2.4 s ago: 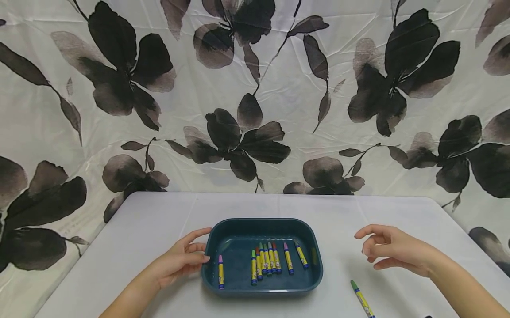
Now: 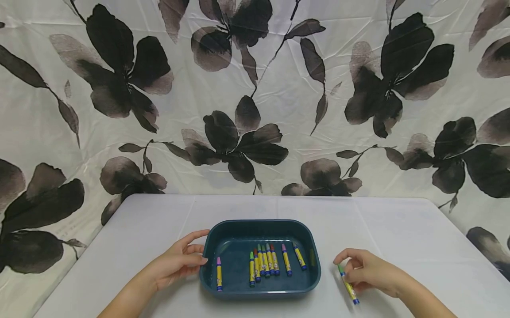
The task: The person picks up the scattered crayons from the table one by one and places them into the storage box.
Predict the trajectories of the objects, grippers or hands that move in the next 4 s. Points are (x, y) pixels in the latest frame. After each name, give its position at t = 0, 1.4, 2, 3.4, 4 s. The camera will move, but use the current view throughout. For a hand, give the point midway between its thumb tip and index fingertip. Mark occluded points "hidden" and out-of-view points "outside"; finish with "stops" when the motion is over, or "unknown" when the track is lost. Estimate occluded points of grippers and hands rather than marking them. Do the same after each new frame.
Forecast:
green crayon with yellow wrapper: (348, 285) (335, 257) (324, 249) (277, 253) hidden
right hand: (330, 270) (319, 243) (309, 235) (265, 239) unknown

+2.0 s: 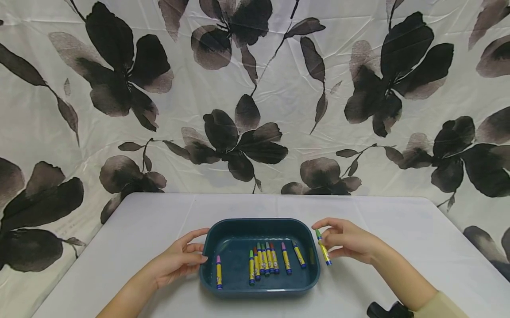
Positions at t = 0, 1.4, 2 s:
green crayon with yellow wrapper: (324, 247) (276, 252) hidden
right hand: (309, 234) (265, 238) unknown

